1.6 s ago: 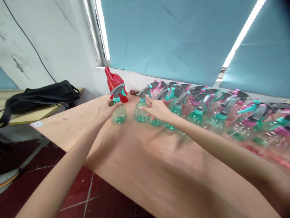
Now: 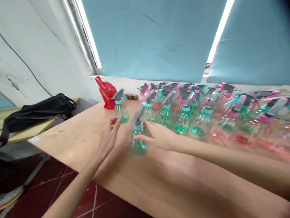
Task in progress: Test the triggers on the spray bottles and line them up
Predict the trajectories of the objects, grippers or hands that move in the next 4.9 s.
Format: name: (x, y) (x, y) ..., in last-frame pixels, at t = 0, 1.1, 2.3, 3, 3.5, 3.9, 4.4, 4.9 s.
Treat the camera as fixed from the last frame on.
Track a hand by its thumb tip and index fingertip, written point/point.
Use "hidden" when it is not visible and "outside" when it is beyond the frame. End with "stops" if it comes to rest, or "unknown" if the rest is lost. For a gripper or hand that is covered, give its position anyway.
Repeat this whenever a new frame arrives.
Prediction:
green spray bottle with grey and teal trigger head: (139, 134) (240, 155) (237, 142) (237, 143) (235, 143) (233, 142) (233, 142) (236, 142)
left hand: (121, 119)/(120, 119) (269, 144)/(276, 133) (248, 135)/(259, 126) (250, 134)/(259, 130) (243, 134)/(248, 132) (244, 134)/(249, 125) (243, 134)/(246, 120) (250, 130)/(251, 125)
right hand: (136, 137)/(141, 129) (255, 177)/(235, 148) (244, 176)/(227, 157) (245, 171)/(229, 152) stops

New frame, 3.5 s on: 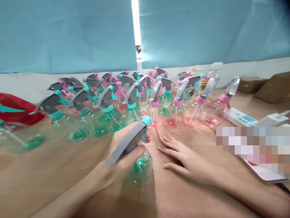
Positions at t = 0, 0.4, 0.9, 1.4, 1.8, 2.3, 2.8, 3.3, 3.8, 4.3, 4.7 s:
green spray bottle with grey and teal trigger head: (137, 157) (139, 154) (139, 154) (139, 155) (139, 154) (139, 155) (139, 155) (139, 155) (139, 155) (145, 153) (145, 152)
left hand: (141, 145)/(149, 138) (145, 142)/(152, 128) (145, 142)/(150, 123) (148, 138)/(153, 128) (148, 139)/(152, 127) (145, 142)/(153, 123) (145, 143)/(152, 129) (144, 143)/(147, 139) (144, 144)/(146, 140) (151, 139)/(158, 129) (154, 137)/(160, 123)

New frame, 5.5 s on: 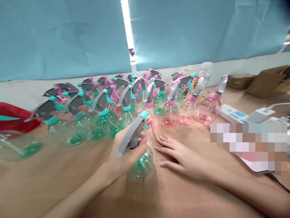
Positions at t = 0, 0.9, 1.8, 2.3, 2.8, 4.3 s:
left hand: (146, 141)/(151, 122) (146, 140)/(147, 128) (144, 142)/(146, 139) (145, 145)/(153, 131) (146, 146)/(154, 127) (146, 142)/(149, 124)

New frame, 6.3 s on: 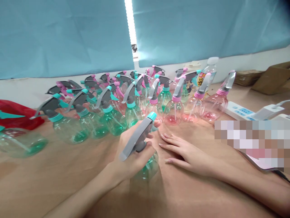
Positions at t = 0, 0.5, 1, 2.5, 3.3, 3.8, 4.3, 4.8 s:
left hand: (151, 144)/(162, 133) (154, 142)/(163, 123) (153, 140)/(155, 129) (150, 141)/(152, 137) unknown

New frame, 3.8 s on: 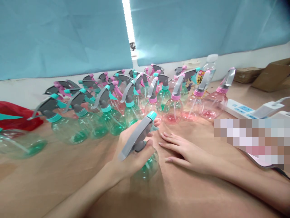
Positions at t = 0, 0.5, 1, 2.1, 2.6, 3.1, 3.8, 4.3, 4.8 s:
green spray bottle with grey and teal trigger head: (144, 153) (144, 154) (144, 154) (113, 163) (3, 188) (40, 150) (47, 138) stops
green spray bottle with grey and teal trigger head: (65, 125) (65, 125) (65, 125) (65, 125) (65, 125) (65, 125) (68, 133) (69, 133) (64, 140)
left hand: (154, 141)/(160, 126) (154, 139)/(157, 131) (154, 140)/(157, 128) (121, 158)/(119, 153) outside (30, 140)/(30, 136) (42, 127)/(35, 123) (42, 126)/(35, 122) (37, 131)/(26, 124)

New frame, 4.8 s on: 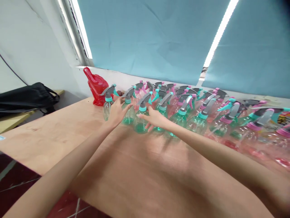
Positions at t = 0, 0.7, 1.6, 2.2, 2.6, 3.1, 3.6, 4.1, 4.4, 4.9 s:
green spray bottle with grey and teal trigger head: (142, 117) (155, 147) (206, 162) (220, 154) (217, 147) (219, 146) (217, 146) stops
left hand: (131, 104)/(126, 98) (149, 140)/(145, 130) (224, 149)/(227, 137) (237, 145)/(240, 139) (228, 139)/(238, 130) (230, 140)/(240, 132) (230, 140)/(237, 130) (230, 139)/(235, 132) (229, 139)/(234, 132) (228, 139)/(228, 137)
right hand: (137, 116)/(145, 106) (156, 151)/(155, 137) (211, 173)/(203, 152) (216, 156)/(205, 150) (213, 155)/(203, 148) (221, 148)/(214, 148) (220, 145)/(215, 148) (217, 152)/(214, 157) (222, 150)/(217, 153) (228, 145)/(219, 148)

